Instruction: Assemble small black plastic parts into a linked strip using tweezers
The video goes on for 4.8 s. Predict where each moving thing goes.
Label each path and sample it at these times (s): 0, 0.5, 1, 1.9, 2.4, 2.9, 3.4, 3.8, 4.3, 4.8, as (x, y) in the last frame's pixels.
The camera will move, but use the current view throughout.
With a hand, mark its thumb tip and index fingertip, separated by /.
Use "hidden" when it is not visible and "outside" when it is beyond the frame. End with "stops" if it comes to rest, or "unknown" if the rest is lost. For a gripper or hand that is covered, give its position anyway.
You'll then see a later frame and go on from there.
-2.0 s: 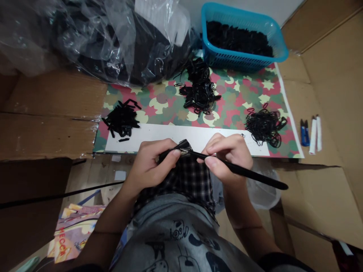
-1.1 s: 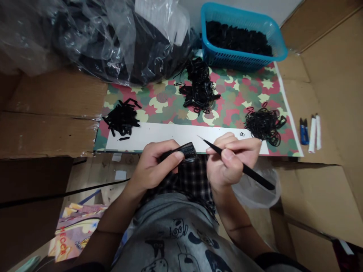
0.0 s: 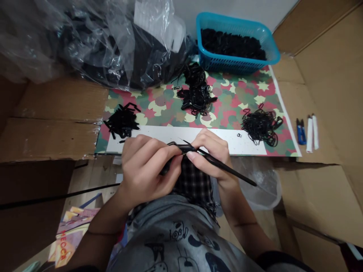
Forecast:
black tweezers: (220, 164) (220, 171) (219, 171) (207, 154) (203, 149) (223, 151) (243, 168) (233, 133) (286, 162) (281, 185)
black plastic hinged clip: (179, 150) (184, 153) (184, 154) (178, 145) (181, 147) (185, 148) (188, 177) (179, 148) (178, 152) (182, 159)
left hand: (176, 155)/(179, 155) (179, 155)/(181, 156) (180, 153)/(182, 159) (173, 144)/(178, 151) (272, 115)/(268, 111) (153, 110)/(155, 113) (199, 165)/(184, 163) (191, 145)/(186, 157) (183, 141)/(185, 161) (182, 154)/(176, 174)
right hand: (189, 151)/(194, 158) (188, 154)/(193, 162) (190, 154)/(192, 163) (183, 143)/(187, 149) (179, 142)/(181, 125) (193, 139)/(199, 146) (207, 148)/(212, 156) (196, 133)/(200, 129) (232, 152)/(240, 154) (224, 166)/(230, 172)

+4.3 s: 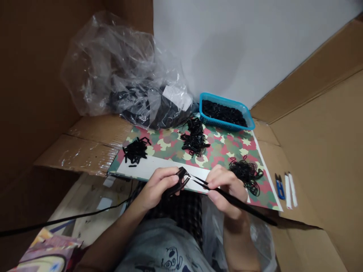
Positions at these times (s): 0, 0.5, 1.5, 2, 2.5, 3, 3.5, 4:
black tweezers: (233, 199) (229, 212) (215, 188) (207, 182) (201, 186) (208, 197) (203, 199) (204, 195)
black plastic hinged clip: (178, 183) (179, 188) (174, 186) (177, 185) (185, 189) (183, 193) (183, 187) (181, 188)
left hand: (181, 176)/(180, 190) (180, 185)/(173, 199) (178, 186)/(166, 198) (179, 187)/(169, 198) (186, 190)/(177, 199) (185, 193)/(173, 202) (178, 188)/(180, 190) (182, 190)/(180, 194)
right hand: (208, 189)/(210, 190) (203, 198)/(204, 200) (201, 186)/(203, 186) (199, 180)/(201, 181) (204, 179)/(206, 181) (196, 190)/(194, 181) (190, 190)/(186, 188) (193, 191)/(192, 185)

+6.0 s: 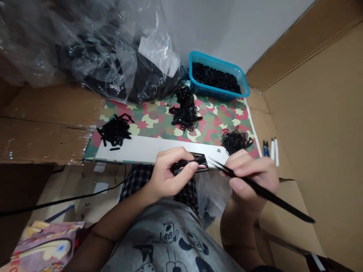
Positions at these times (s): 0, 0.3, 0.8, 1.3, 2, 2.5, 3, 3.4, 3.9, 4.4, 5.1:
black tweezers: (258, 188) (255, 192) (251, 198) (218, 173) (215, 171) (237, 177) (224, 188) (232, 179) (235, 184) (242, 175) (247, 178)
black plastic hinged clip: (189, 163) (183, 167) (183, 169) (190, 177) (195, 180) (185, 165) (185, 162) (184, 164) stops
left hand: (198, 162)/(193, 171) (189, 166)/(186, 172) (190, 170)/(185, 177) (194, 175)/(185, 183) (199, 176)/(190, 183) (188, 164)/(183, 173) (188, 160)/(183, 169) (187, 161)/(182, 170) (187, 163)/(183, 171) stops

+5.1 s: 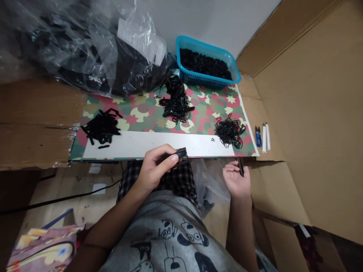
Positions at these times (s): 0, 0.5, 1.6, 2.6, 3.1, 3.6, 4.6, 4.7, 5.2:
black tweezers: (240, 164) (240, 172) (213, 178) (214, 188) (214, 186) (211, 176) (244, 186) (239, 196) (238, 197)
black plastic hinged clip: (175, 156) (176, 157) (179, 173) (178, 179) (175, 174) (180, 178) (176, 166) (176, 168) (173, 171)
left hand: (180, 155)/(176, 164) (180, 155)/(178, 163) (184, 170)/(180, 180) (183, 174)/(183, 177) (186, 176)/(183, 168) (182, 176)/(176, 183) (181, 168)/(176, 179) (181, 168)/(176, 179) (179, 171)/(173, 181)
right hand: (243, 161)/(240, 163) (233, 161)/(241, 161) (193, 176)/(187, 178) (193, 172)/(197, 183) (189, 174)/(196, 183) (188, 179)/(194, 182) (215, 177)/(220, 175) (207, 187)/(212, 185) (204, 188)/(206, 190)

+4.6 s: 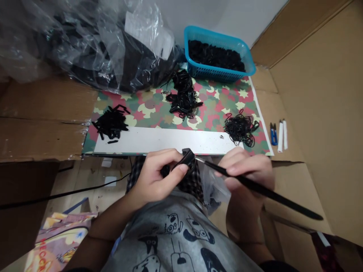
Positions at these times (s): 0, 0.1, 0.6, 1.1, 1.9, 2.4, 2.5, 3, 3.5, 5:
black tweezers: (256, 187) (250, 198) (249, 199) (217, 160) (282, 180) hidden hidden hidden hidden hidden
black plastic hinged clip: (181, 162) (181, 165) (178, 168) (176, 176) (184, 156) hidden hidden hidden hidden hidden
left hand: (187, 165)/(181, 176) (187, 165)/(181, 176) (184, 167)/(178, 178) (186, 178)/(177, 191) (190, 155)/(180, 169) unknown
right hand: (223, 176)/(228, 173) (214, 185)/(219, 184) (210, 186)/(213, 189) (211, 166)/(215, 164) (240, 174)/(253, 172) unknown

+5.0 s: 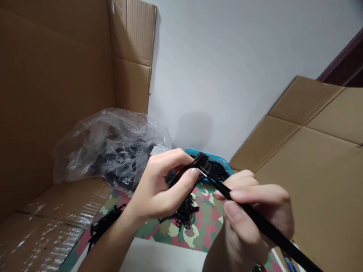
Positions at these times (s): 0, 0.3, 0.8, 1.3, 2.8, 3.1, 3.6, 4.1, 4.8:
black tweezers: (259, 221) (259, 219) (257, 219) (259, 220) (272, 220) (273, 209) (253, 186) (253, 191) (259, 199)
black plastic hinged clip: (185, 180) (185, 180) (184, 179) (185, 178) (187, 177) (188, 179) (195, 196) (197, 199) (201, 205)
left hand: (201, 167)/(193, 180) (203, 168)/(193, 183) (197, 167)/(193, 180) (198, 167)/(194, 178) (195, 170)/(193, 183) (198, 174)/(195, 187) (211, 182)/(199, 195) (214, 197)/(196, 204) (218, 206)/(196, 206)
right hand: (225, 195)/(234, 200) (226, 196)/(236, 200) (227, 197)/(236, 198) (227, 196)/(235, 198) (230, 189)/(235, 193) (235, 190)/(240, 192) (242, 184)/(246, 188) (246, 194)/(249, 197) (252, 207)/(256, 205)

